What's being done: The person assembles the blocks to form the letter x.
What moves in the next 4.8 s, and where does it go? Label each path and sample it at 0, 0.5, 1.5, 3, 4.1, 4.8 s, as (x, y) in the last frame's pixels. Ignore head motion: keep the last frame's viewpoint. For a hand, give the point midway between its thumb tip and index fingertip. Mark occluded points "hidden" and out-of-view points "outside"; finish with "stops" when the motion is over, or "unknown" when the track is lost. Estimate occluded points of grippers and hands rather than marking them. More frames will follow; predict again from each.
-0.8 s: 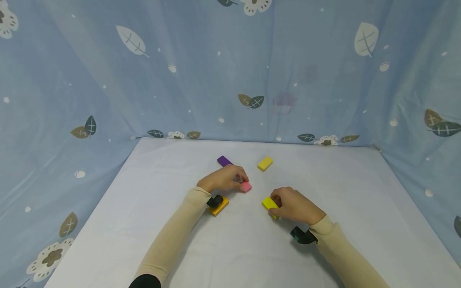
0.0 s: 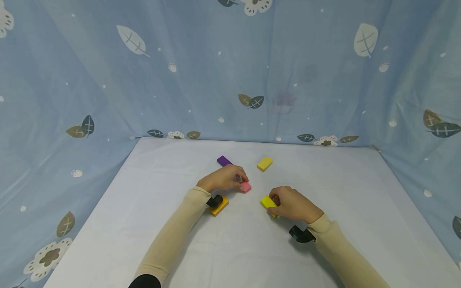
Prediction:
bright yellow rectangular block: (270, 206) (269, 206) (267, 204) (262, 202) (258, 201) (256, 199)
right hand: (268, 210) (267, 209) (265, 208) (259, 204) (255, 203) (254, 202)

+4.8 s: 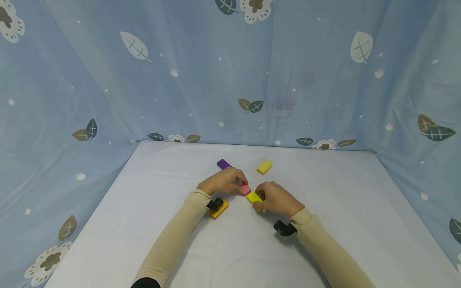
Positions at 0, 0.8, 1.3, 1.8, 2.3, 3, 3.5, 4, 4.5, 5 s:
right hand: (253, 205) (252, 205) (251, 204) (251, 204) (251, 204) (251, 204) (251, 205) (252, 205) (251, 194) (250, 194)

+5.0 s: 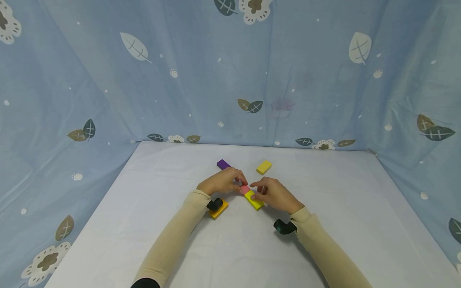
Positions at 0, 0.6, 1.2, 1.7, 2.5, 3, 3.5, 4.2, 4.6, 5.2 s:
left hand: (244, 191) (244, 191) (244, 191) (242, 183) (229, 170) (219, 183) (217, 196) (216, 208) (216, 213) (216, 214)

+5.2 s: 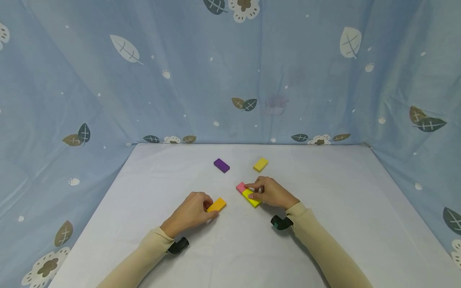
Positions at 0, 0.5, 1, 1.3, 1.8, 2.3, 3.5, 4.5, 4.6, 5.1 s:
orange rectangular block: (216, 207) (216, 208) (215, 207) (215, 205) (217, 204) (218, 203) (223, 199) (226, 198) stops
left hand: (213, 213) (212, 212) (212, 211) (212, 210) (214, 208) (215, 207) (221, 203) (224, 201) stops

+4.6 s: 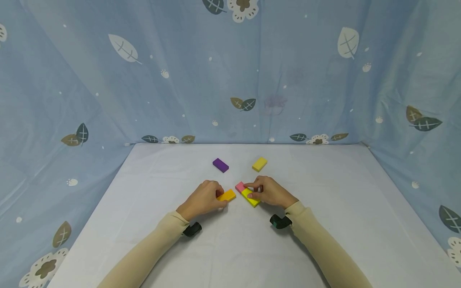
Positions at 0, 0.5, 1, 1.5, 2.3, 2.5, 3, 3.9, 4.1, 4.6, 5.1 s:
left hand: (223, 201) (225, 200) (227, 199) (227, 199) (228, 198) (228, 199) (228, 200) (229, 200) (229, 201) (229, 201) (229, 191)

